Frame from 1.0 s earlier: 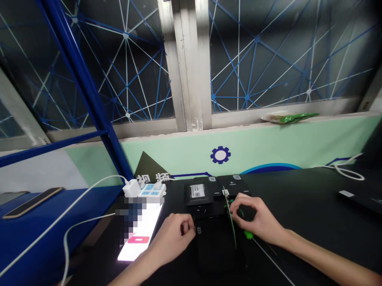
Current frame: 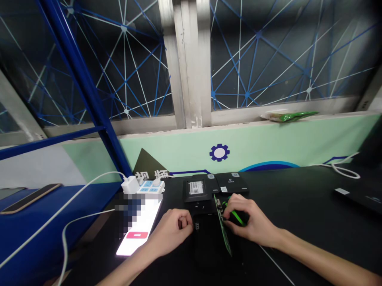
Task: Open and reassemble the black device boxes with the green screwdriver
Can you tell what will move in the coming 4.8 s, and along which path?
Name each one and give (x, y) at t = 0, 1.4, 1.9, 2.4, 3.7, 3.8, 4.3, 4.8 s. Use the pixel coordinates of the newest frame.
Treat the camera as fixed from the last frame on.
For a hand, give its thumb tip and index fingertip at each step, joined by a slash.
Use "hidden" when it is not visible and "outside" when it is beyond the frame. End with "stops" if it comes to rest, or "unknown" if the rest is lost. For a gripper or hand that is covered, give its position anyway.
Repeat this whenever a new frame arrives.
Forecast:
green circuit board: (223, 225) (214, 241) (214, 239) (214, 241) (214, 241) (214, 241) hidden hidden
black device cover with white label: (196, 190) (196, 190) (196, 190) (196, 190) (207, 197) (211, 206) (215, 234) (213, 234)
right hand: (228, 223)/(228, 223) (230, 230)/(227, 228) (227, 227)/(224, 229) (222, 212)/(214, 203) (207, 220)/(199, 189) (213, 232)/(203, 196) (220, 274)/(203, 219) (218, 276)/(202, 221)

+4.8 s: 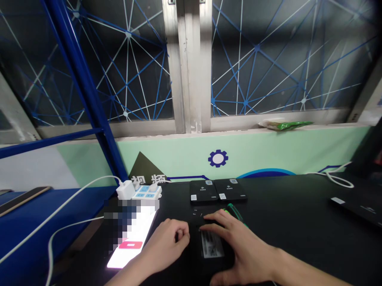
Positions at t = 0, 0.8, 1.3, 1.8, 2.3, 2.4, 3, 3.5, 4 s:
left hand: (187, 237)/(184, 249) (188, 233)/(184, 247) (186, 230)/(182, 244) (185, 231)/(182, 244) (185, 231)/(183, 239) (185, 233)/(185, 234) (193, 268)/(194, 221) (193, 270)/(193, 218) (196, 270)/(193, 218)
right hand: outside/(201, 230) (214, 285)/(200, 228) (213, 274)/(198, 230) (212, 266)/(196, 230) (208, 265)/(196, 228) (208, 266)/(196, 228) (210, 254)/(200, 225) (213, 248)/(200, 225) (239, 211)/(232, 205)

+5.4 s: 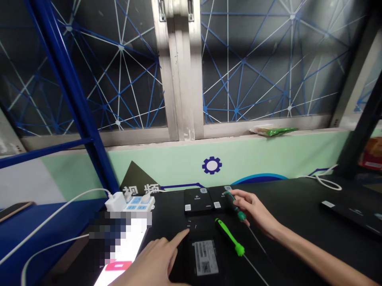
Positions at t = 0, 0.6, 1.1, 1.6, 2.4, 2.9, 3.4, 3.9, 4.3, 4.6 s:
dark green screwdriver: (238, 209) (231, 222) hidden hidden (239, 248) stops
lime green and black screwdriver: (229, 237) (229, 237) (228, 234) (231, 239) (255, 202) (243, 224) (239, 228) (238, 237) (244, 235) (242, 233)
right hand: (233, 201)/(227, 195) (235, 229)/(224, 221) (228, 235)/(230, 227) (229, 238)/(241, 238) (239, 198)/(241, 200) (230, 207)/(227, 218) (228, 213)/(225, 223) (223, 221)/(218, 225) (225, 218)/(223, 227) (225, 218)/(222, 224)

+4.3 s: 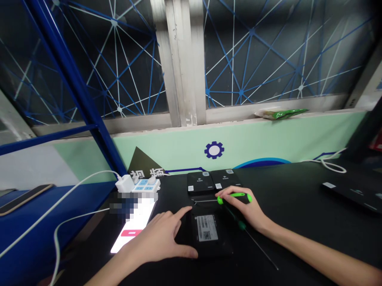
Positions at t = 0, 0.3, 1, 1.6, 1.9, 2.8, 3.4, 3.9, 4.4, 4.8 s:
black device cover with white label: (207, 228) (207, 226) (204, 220) stops
black device case shell: (212, 250) (212, 248) (209, 240) stops
lime green and black screwdriver: (236, 198) (235, 197) (242, 191) (240, 193) (241, 192) (242, 191) (244, 192) (240, 191) (236, 193) (238, 194)
small silver screw: (194, 203) (195, 201) (195, 202) (194, 211) (200, 208) (199, 207) (200, 207) (197, 205) (191, 206) (192, 209)
left hand: (198, 258)/(190, 208) (199, 255)/(190, 207) (196, 242)/(187, 202) (196, 241)/(187, 202) (197, 242)/(193, 209) (195, 237)/(196, 221) (192, 232)/(198, 224) (191, 229)/(199, 222) stops
right hand: (223, 194)/(222, 202) (223, 194)/(220, 200) (234, 181)/(232, 189) (232, 183)/(232, 194) (233, 182)/(233, 193) (232, 182)/(232, 192) (234, 182)/(235, 192) (231, 183)/(230, 192) (227, 186)/(225, 194) (229, 187)/(230, 195)

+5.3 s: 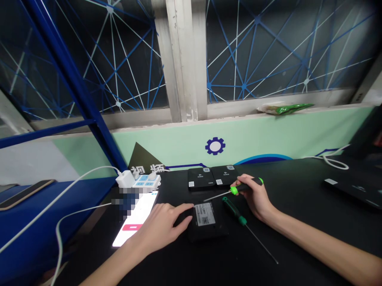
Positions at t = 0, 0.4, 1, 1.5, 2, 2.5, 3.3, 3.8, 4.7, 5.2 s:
lime green and black screwdriver: (247, 186) (248, 185) (260, 176) stops
small silver screw: (204, 201) (205, 205) (213, 198) (212, 199) (213, 198) (211, 195) (212, 199) (212, 199) hidden hidden
left hand: (189, 217)/(193, 205) (192, 222)/(192, 205) (196, 228)/(192, 202) (196, 228)/(192, 202) (196, 228)/(192, 202) (195, 226)/(192, 202) stops
right hand: (237, 177)/(240, 186) (239, 176)/(242, 185) (250, 167)/(252, 174) (247, 169)/(250, 176) (248, 169)/(250, 177) (243, 170)/(246, 178) (240, 176)/(246, 186) (240, 177)/(245, 187) (241, 174)/(248, 186) (240, 172)/(247, 185)

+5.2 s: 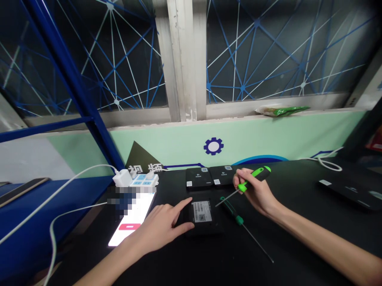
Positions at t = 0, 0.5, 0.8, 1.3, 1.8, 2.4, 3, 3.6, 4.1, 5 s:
black device cover with white label: (202, 211) (202, 209) (202, 205) (198, 201) (198, 201) (198, 201) (199, 202) (196, 209) (200, 209) (200, 209)
black device case shell: (206, 230) (206, 226) (205, 223) (202, 217) (201, 216) (201, 216) (201, 218) (200, 227) stops
lime green and black screwdriver: (255, 177) (244, 186) (242, 184) (244, 179) (244, 180) (247, 179) (242, 183) (241, 188) (228, 166) (205, 162)
left hand: (192, 223)/(190, 200) (193, 219)/(193, 199) (191, 217)/(194, 196) (191, 216)/(189, 192) (190, 216)/(188, 191) (190, 217)/(186, 191) (191, 211)/(188, 192) (183, 204)/(192, 194) (189, 195)/(194, 195) (193, 202)/(196, 195)
right hand: (238, 172)/(245, 185) (229, 181)/(234, 193) (227, 179)/(230, 191) (232, 175)/(232, 180) (231, 177)/(235, 185) (232, 176)/(238, 185) (227, 178)/(229, 188) (223, 186)/(225, 191) (216, 173)/(223, 176) (208, 186)/(207, 186)

